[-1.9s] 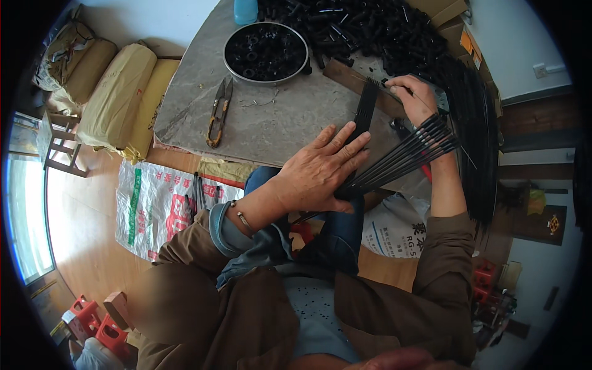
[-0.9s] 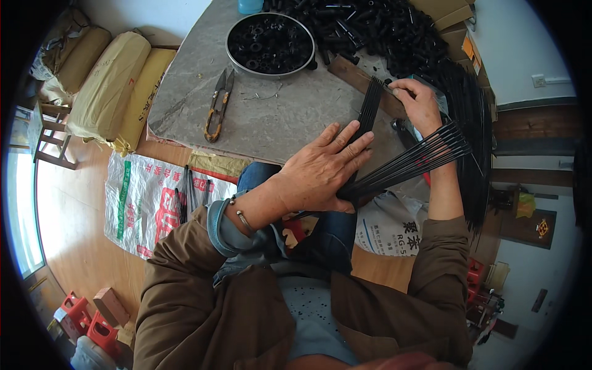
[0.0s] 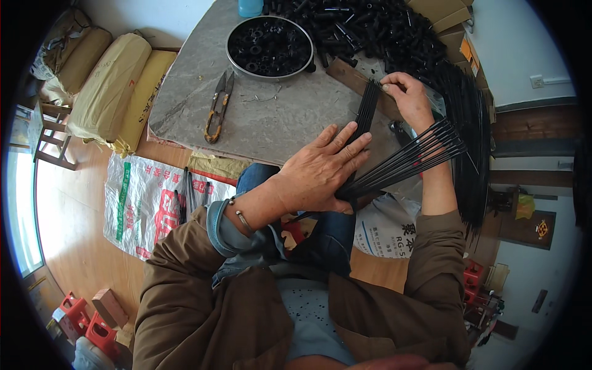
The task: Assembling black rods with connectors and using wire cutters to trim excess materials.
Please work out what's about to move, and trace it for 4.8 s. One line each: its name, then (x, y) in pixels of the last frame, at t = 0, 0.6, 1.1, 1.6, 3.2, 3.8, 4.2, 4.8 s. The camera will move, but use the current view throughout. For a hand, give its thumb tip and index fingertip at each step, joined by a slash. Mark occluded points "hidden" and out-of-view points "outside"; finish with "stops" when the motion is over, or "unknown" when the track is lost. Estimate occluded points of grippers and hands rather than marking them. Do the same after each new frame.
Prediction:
right hand: (388, 86)/(385, 81) (399, 93)/(395, 87) (399, 95)/(397, 90) (397, 93)/(395, 88) (397, 93)/(393, 88) (399, 94)/(396, 89) (395, 91)/(392, 87) (389, 78)/(387, 71)

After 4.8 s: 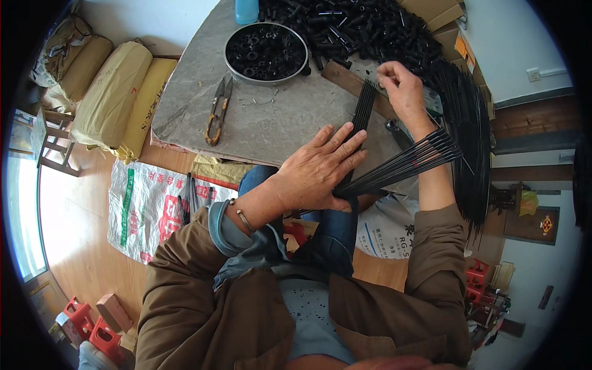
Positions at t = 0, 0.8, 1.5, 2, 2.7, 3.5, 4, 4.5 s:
bundle of black rods: (369, 185) (387, 203) (273, 274) (379, 165) (344, 203) (339, 267) (340, 259) (341, 256)
thin metal wire: (372, 80) hidden hidden hidden hidden (369, 225) (371, 212) (367, 207)
right hand: (383, 79)/(382, 71) (355, 229)/(329, 224) (318, 271)/(310, 250) (305, 231)/(302, 218) (295, 267)/(291, 258) (386, 225)/(381, 214) (388, 224)/(386, 222) (339, 247)/(336, 229)

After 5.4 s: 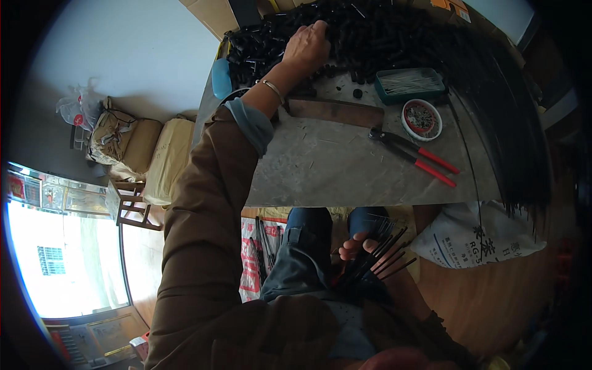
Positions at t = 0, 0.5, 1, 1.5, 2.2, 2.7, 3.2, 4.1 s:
bundle of black rods: (364, 260) (358, 271) (338, 274) (322, 281) stops
thin metal wire: (377, 220) (365, 220) (350, 220) (327, 226) stops
left hand: (325, 45)/(329, 36) (343, 68)/(351, 58) (315, 209)/(322, 203) (308, 209)/(316, 202) (311, 209)/(318, 202) (308, 209)/(311, 203) (311, 208)/(314, 204) (314, 212)/(315, 209)
right hand: (366, 241)/(356, 237) (368, 239)/(357, 238) (341, 241)/(334, 237) (320, 249)/(315, 248) (322, 250)/(318, 249) stops

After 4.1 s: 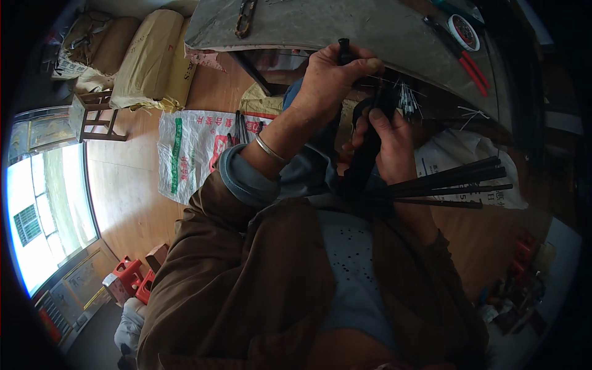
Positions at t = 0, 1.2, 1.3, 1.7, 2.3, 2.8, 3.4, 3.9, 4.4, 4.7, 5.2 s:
bundle of black rods: (366, 154) (370, 147) (371, 149) (367, 150) (376, 150) (371, 157) (360, 163) stops
thin metal wire: (386, 80) (385, 90) stops
black plastic connector: (345, 54) (340, 78) (345, 76) (346, 85) (355, 88) (386, 57) (387, 59) (387, 57) (389, 60) (383, 60) (383, 66)
left hand: (373, 60)/(373, 59) (371, 92)/(369, 82) (374, 93)/(374, 84) (376, 92)/(375, 83) (382, 100)/(382, 91) (381, 15)/(401, 56) (397, 57)/(405, 55) (397, 59)/(403, 54) (403, 67)/(406, 57) (396, 57)/(398, 63) (389, 50)/(398, 69)
right hand: (375, 108)/(365, 109) (367, 115)/(371, 125) (367, 112)/(364, 120) (370, 111)/(357, 119) (378, 112)/(370, 109) (371, 112)/(374, 90) (377, 110)/(374, 108) stops

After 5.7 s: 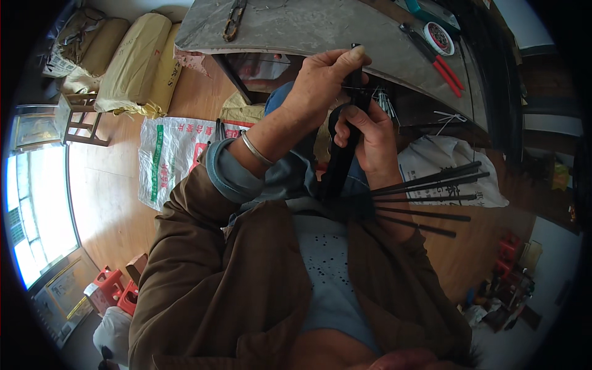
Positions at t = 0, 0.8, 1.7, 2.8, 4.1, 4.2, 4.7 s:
bundle of black rods: (341, 159) (352, 149) (362, 151) (352, 135) (348, 129) (348, 129) (352, 133)
black plastic connector: (355, 68) (364, 74) (388, 80) (382, 71) (377, 61) (377, 63) (382, 67)
left hand: (358, 50)/(368, 62) (363, 110)/(364, 89) (370, 101)/(376, 82) (376, 102)/(375, 83) (380, 89)/(372, 84) (380, 88)/(372, 85) (386, 92)/(387, 89)
right hand: (351, 106)/(347, 104) (351, 123)/(347, 116) (377, 126)/(361, 110) (368, 106)/(359, 111) (361, 101)/(357, 115) (360, 102)/(357, 116) (368, 103)/(359, 111)

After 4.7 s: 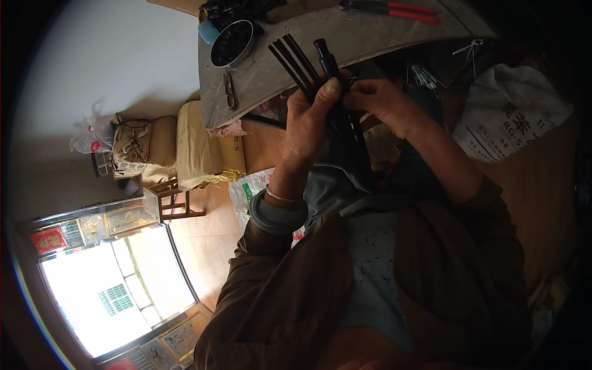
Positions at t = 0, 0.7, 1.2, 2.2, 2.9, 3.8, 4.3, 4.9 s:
bundle of black rods: (342, 129) (341, 127) (340, 128) (334, 125) (332, 122) (322, 123) stops
thin metal wire: hidden hidden hidden (338, 90) (337, 89) (323, 86) hidden hidden
black plastic connector: (327, 62) (332, 61) (327, 59) (311, 63) (313, 66) (298, 64) stops
red-handled wire cutters: (388, 9) (388, 9) (388, 9) (388, 9) (388, 9) (409, 21) (391, 90) (388, 78)
left hand: (335, 81)/(346, 75) (325, 78)/(346, 78) (324, 78)/(353, 83) (316, 77)/(328, 88) (312, 82)/(331, 82) (300, 79)/(322, 89) (305, 79)/(324, 89) (305, 78)/(323, 88)
right hand: (340, 97)/(346, 105) (336, 106)/(345, 99) (335, 105)/(337, 94) (347, 95)/(347, 93) (351, 88)/(347, 98) (406, 47)/(412, 44) (411, 86)/(404, 75) (411, 72)/(397, 64)

